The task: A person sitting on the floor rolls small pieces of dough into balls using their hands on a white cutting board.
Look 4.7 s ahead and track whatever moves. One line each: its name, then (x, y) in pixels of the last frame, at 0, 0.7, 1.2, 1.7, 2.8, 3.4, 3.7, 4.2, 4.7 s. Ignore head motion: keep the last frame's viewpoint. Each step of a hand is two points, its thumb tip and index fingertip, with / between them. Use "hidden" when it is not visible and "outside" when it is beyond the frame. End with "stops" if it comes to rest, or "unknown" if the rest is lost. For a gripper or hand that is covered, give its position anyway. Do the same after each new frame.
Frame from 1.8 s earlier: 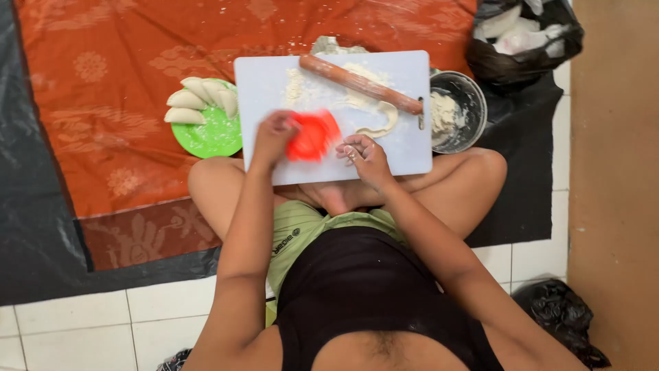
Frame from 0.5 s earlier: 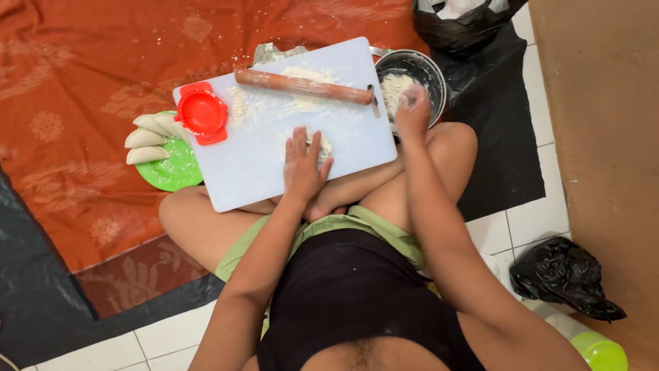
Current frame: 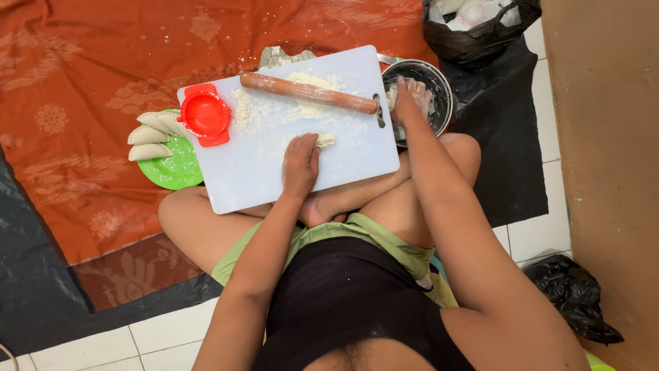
large rough lump of dough: (409, 99) (406, 106) (403, 107) (397, 104) (396, 107) (395, 108) stops
right hand: (394, 109)/(400, 77) (402, 97)/(417, 88) (411, 98)/(420, 81) (398, 110)/(402, 98) (403, 104)/(407, 97) (405, 102)/(407, 100) (399, 105)/(412, 104) (413, 97)/(411, 93) (410, 103)/(413, 102)

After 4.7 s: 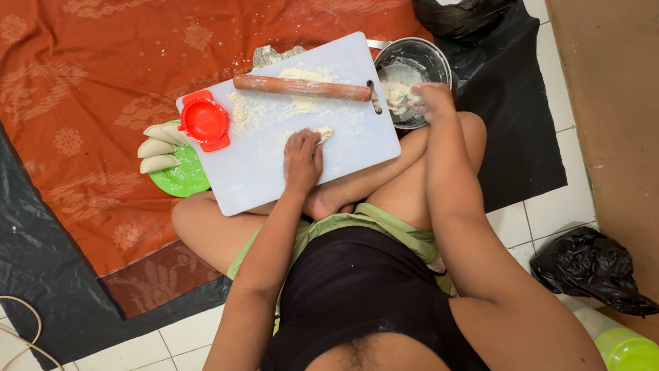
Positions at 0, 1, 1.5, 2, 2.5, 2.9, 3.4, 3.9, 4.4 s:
large rough lump of dough: (399, 98) (403, 92) (403, 91) (401, 93) (406, 102) (419, 101) (410, 104) stops
left hand: (320, 145)/(318, 136) (321, 145)/(319, 136) (321, 145)/(319, 137) (318, 149)/(318, 137) (323, 146)/(321, 136) (323, 146)/(321, 136) (322, 148)/(312, 129) (304, 159)/(291, 125) (303, 156)/(289, 124)
right hand: (413, 86)/(418, 85) (422, 76)/(425, 80) (417, 76)/(421, 79) (447, 64)/(444, 65) (412, 96)/(414, 84) (408, 91)/(416, 94) (425, 94)/(428, 85) (325, 141)/(320, 122) (318, 128)/(314, 122)

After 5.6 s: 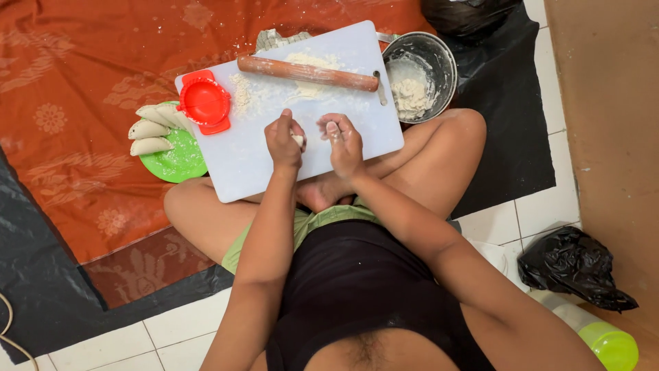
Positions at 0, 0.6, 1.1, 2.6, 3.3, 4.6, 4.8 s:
small piece of dough: (295, 139) (339, 122) (272, 130) (303, 137) (289, 131) (265, 129) (280, 136)
left hand: (283, 111)/(300, 136) (287, 121)/(297, 115) (253, 108)/(278, 121) (275, 113)/(298, 111) (293, 119)/(295, 117) (275, 110)/(277, 121) (261, 108)/(280, 127)
right hand: (331, 123)/(322, 119) (339, 97)/(332, 133) (329, 120)/(303, 114) (310, 160)/(290, 131) (333, 121)/(314, 106) (324, 122)/(300, 116) (310, 161)/(289, 132)

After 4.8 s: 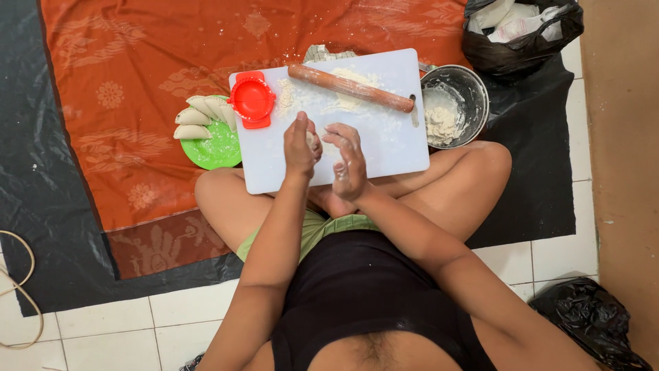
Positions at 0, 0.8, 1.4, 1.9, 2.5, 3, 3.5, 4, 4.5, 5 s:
small piece of dough: (310, 141) (324, 134) (337, 140) (361, 126) (318, 132) (357, 128) (299, 137) (358, 128) (293, 130) (338, 139)
left hand: (297, 113)/(311, 132) (336, 131)/(327, 117) (312, 113)/(320, 110) (337, 128)/(337, 118) (298, 107)/(324, 116) (326, 126)/(337, 117) (272, 110)/(305, 125) (300, 117)/(318, 116) (289, 108)/(298, 122) (292, 109)/(310, 106)
right hand: (339, 167)/(321, 137) (354, 121)/(338, 110) (337, 143)/(322, 133) (351, 116)/(358, 116) (342, 152)/(324, 123) (360, 112)/(353, 113) (347, 142)/(320, 123) (348, 110)/(349, 139) (350, 127)/(325, 106) (322, 135)/(324, 131)

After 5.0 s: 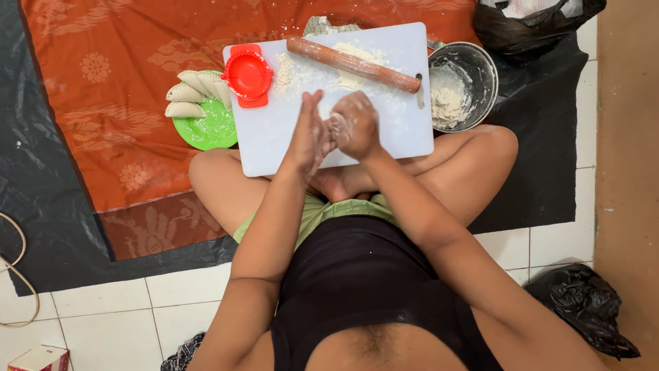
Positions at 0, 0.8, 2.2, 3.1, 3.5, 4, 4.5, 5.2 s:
small piece of dough: (345, 124) (309, 121) (324, 123) (310, 118) (333, 122) (347, 116) (312, 121) (347, 114)
left hand: (299, 91)/(316, 88) (289, 97)/(313, 109) (295, 96)/(323, 99) (294, 99)/(311, 99) (303, 94)/(314, 86) (335, 113)/(339, 95) (286, 94)/(315, 109) (329, 112)/(332, 93)
right hand: (329, 119)/(330, 115) (365, 122)/(329, 115) (344, 128)/(318, 103) (365, 109)/(335, 103) (339, 107)/(326, 111) (372, 91)/(357, 90) (348, 147)/(323, 109) (364, 92)/(350, 94)

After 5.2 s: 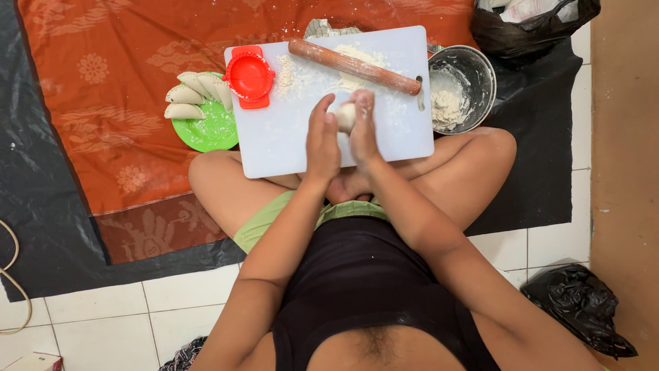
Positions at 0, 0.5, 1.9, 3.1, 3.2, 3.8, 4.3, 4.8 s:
small piece of dough: (347, 116) (313, 129) (306, 120) (360, 149) (353, 154) (311, 162) (354, 161) (333, 127)
left hand: (330, 114)/(333, 96) (285, 104)/(315, 115) (312, 100)/(321, 111) (295, 148)/(314, 139) (290, 151)/(312, 143) (314, 135)/(326, 152) (303, 156)/(324, 111) (328, 123)/(327, 106)
right hand: (364, 94)/(350, 97) (359, 140)/(336, 113) (369, 119)/(340, 94) (335, 138)/(355, 143) (329, 142)/(351, 145) (376, 169)/(354, 155) (333, 149)/(338, 153) (377, 130)/(343, 90)

